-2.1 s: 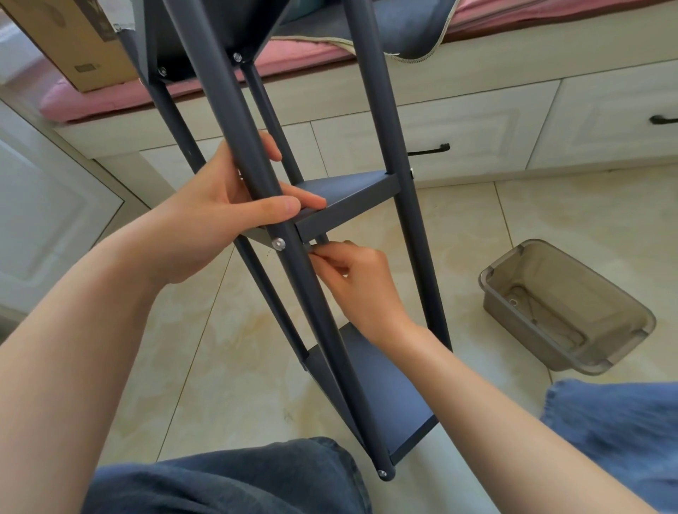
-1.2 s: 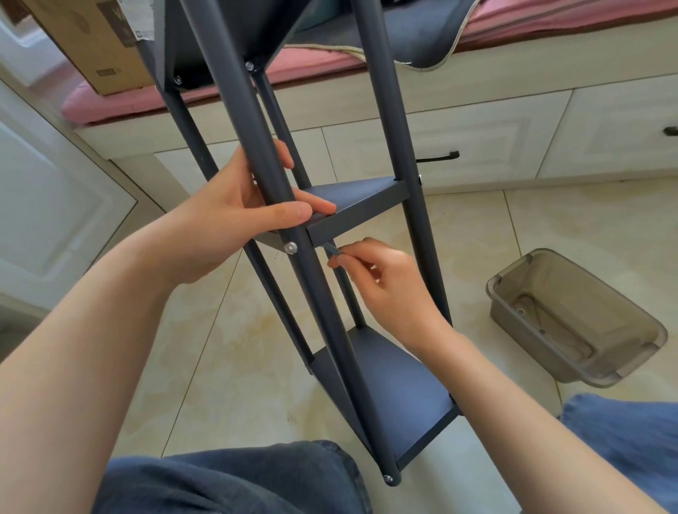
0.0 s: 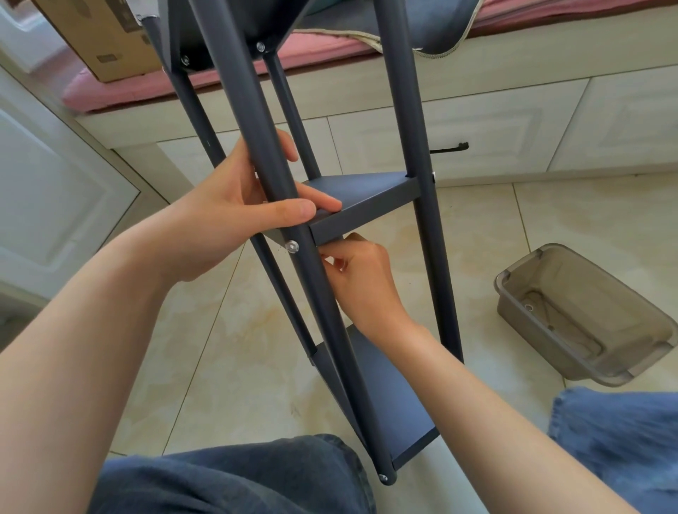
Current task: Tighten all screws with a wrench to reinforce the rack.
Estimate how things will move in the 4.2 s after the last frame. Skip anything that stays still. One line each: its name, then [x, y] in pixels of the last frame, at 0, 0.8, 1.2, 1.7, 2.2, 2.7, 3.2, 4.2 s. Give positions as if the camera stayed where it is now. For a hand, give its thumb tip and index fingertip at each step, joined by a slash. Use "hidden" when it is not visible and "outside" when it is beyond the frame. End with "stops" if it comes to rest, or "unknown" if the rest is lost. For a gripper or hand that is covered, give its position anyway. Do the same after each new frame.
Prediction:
black three-tier rack: [339, 197] [304, 194] [322, 197] [329, 196] [348, 203] [342, 182] [316, 181] [319, 176]
small silver wrench: [350, 204] [374, 148] [407, 106] [387, 81] [388, 74] [371, 97] [344, 127] [401, 210]
left hand: [314, 203]/[298, 160] [286, 204]/[275, 159] [292, 221]/[284, 173] [279, 207]/[269, 147] [297, 206]/[274, 134] [282, 199]/[221, 92] [416, 244]/[396, 187] [300, 170]/[281, 124]
right hand: [308, 252]/[302, 248] [379, 170]/[377, 191] [405, 135]/[399, 157] [384, 112]/[377, 125] [388, 103]/[376, 113] [374, 119]/[362, 124] [349, 150]/[340, 154] [406, 228]/[404, 239]

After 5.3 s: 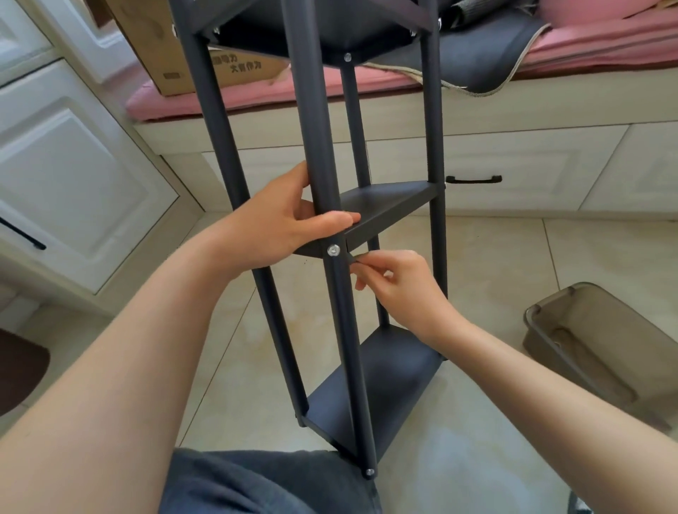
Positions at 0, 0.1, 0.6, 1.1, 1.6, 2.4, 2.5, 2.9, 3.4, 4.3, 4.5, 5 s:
small silver wrench: [353, 258] [350, 256] [337, 254] [339, 254] [341, 254] [329, 254] [329, 253] [326, 251] [338, 254] [331, 257] [335, 256] [344, 253]
left hand: [360, 213]/[350, 177] [357, 211]/[347, 174] [361, 203]/[334, 181] [351, 209]/[341, 183] [348, 203]/[329, 190] [346, 196]/[322, 191] [345, 203]/[323, 194] [358, 203]/[324, 191] [354, 210]/[327, 198] [362, 201]/[330, 190] [361, 206]/[335, 197] [362, 203]/[327, 194]
right hand: [357, 264]/[347, 274] [358, 265]/[347, 267] [336, 260]/[328, 259] [326, 261]/[316, 261] [350, 262]/[337, 264] [323, 261]/[318, 253] [319, 259]/[314, 252] [324, 254]/[315, 251] [345, 260]/[329, 261] [327, 261]/[320, 260] [323, 258]/[315, 256] [348, 258]/[335, 264]

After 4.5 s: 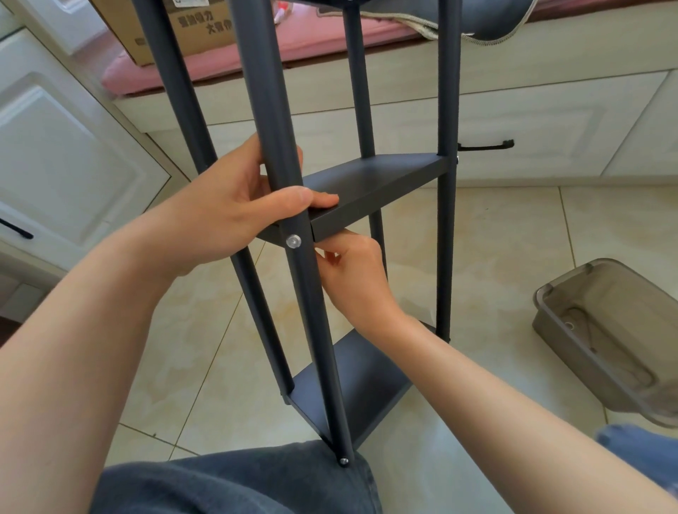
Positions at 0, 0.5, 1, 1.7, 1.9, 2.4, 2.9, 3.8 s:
black three-tier rack: [344, 184] [333, 186] [327, 185] [341, 184] [344, 183] [326, 188] [326, 205] [373, 205]
small silver wrench: [317, 242] [326, 239] [311, 241] [315, 243] [316, 244] [372, 233] [434, 112] [485, 87]
left hand: [328, 186]/[303, 174] [322, 183]/[293, 172] [302, 187]/[281, 176] [330, 185]/[297, 174] [334, 193]/[308, 159] [299, 205]/[286, 154] [276, 242]/[270, 185] [265, 230]/[254, 190]
right hand: [302, 245]/[295, 243] [331, 244]/[317, 251] [317, 246]/[303, 247] [305, 247]/[296, 249] [296, 236]/[288, 234] [372, 248]/[365, 251] [425, 131]/[417, 145] [484, 118]/[480, 124]

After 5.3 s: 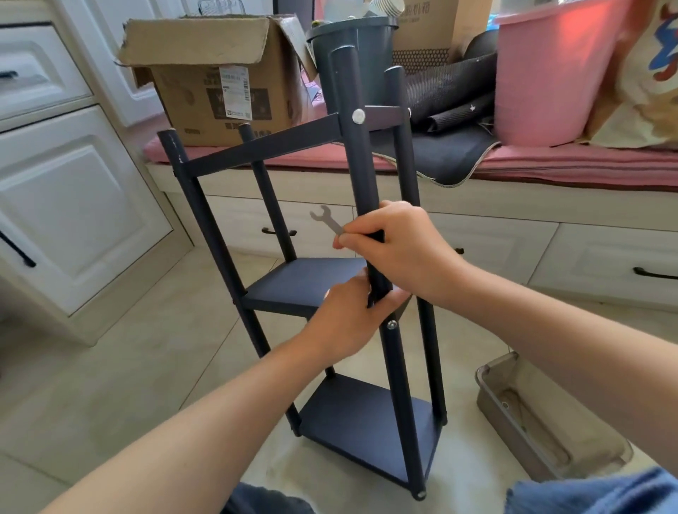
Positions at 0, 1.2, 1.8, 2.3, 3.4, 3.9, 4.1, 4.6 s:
black three-tier rack: [318, 286] [334, 273] [313, 269] [323, 269] [323, 270] [330, 271] stops
small silver wrench: [331, 221] [343, 314] [318, 308] [313, 308] [311, 305] [325, 303] stops
left hand: [402, 287]/[390, 292] [344, 271]/[318, 272] [319, 265]/[282, 271] [319, 267]/[286, 272] [321, 266]/[288, 270] [323, 265]/[293, 270] stops
right hand: [344, 234]/[334, 237] [353, 320]/[344, 326] [326, 317]/[318, 309] [317, 315]/[312, 308] [312, 308]/[304, 307] [331, 308]/[318, 309] [329, 308]/[320, 305] [325, 309]/[314, 306]

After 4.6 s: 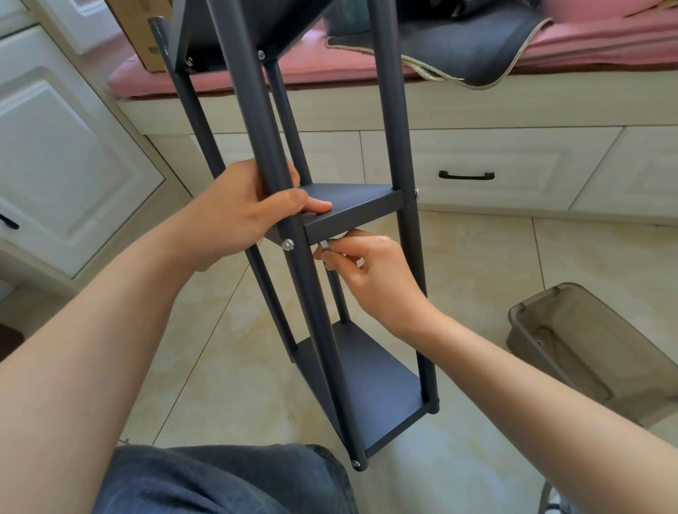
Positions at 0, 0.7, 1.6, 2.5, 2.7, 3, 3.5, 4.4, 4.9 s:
black three-tier rack: [331, 201] [335, 203] [328, 201] [328, 201] [328, 199] [319, 196] [321, 197] [381, 205] [395, 207]
small silver wrench: [324, 245] hidden [339, 247] [323, 245] hidden hidden hidden [587, 261] [554, 328]
left hand: [324, 192]/[287, 204] [336, 201]/[299, 207] [331, 195]/[289, 206] [329, 191]/[291, 204] [324, 194]/[288, 205] [311, 184]/[278, 200] [324, 190]/[289, 202] [433, 189]/[419, 193] [454, 178]/[440, 178]
right hand: [329, 252]/[317, 249] [306, 246]/[294, 255] [343, 254]/[333, 258] [324, 246]/[316, 233] [318, 246]/[311, 233] [300, 247]/[295, 241] [306, 249]/[300, 255] [626, 270]/[631, 287] [569, 329]/[590, 346]

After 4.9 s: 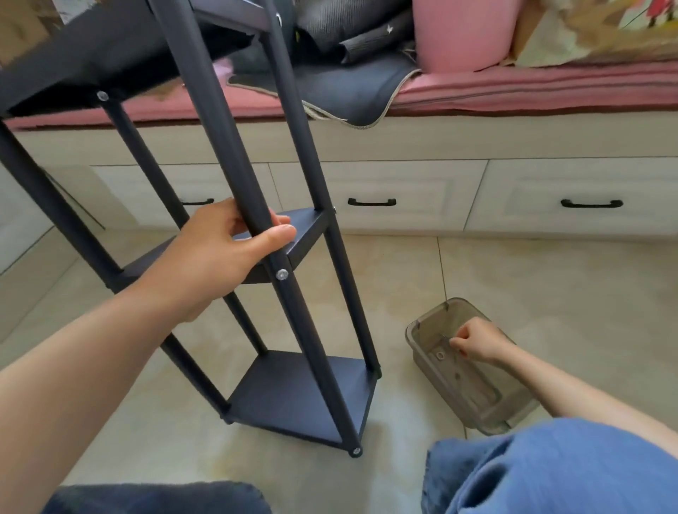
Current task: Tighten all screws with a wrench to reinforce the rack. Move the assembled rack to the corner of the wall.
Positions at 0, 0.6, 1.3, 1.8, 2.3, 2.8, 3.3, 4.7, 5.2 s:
black three-tier rack: [238, 252] [224, 255] [203, 255] [202, 264] [152, 293] [177, 269] [186, 181] hidden hidden
small silver wrench: [449, 340] [435, 356] [412, 334] [396, 319] [396, 319] [396, 319] [396, 319] hidden hidden
translucent gray plastic bin: [469, 368] [476, 365] [422, 325] [427, 317] [427, 317] [427, 317] [427, 317] hidden hidden
left hand: [292, 223]/[286, 221] [319, 228]/[307, 229] [320, 254]/[299, 252] [319, 246]/[307, 253] [267, 277]/[268, 268] [47, 241]/[6, 244] [40, 121]/[42, 146] unknown
right hand: [453, 342]/[466, 357] [428, 384]/[442, 380] [372, 315]/[383, 325] [326, 124]/[301, 186] [259, 187]/[262, 174] [282, 140]/[280, 131] [256, 74]/[250, 74] unknown

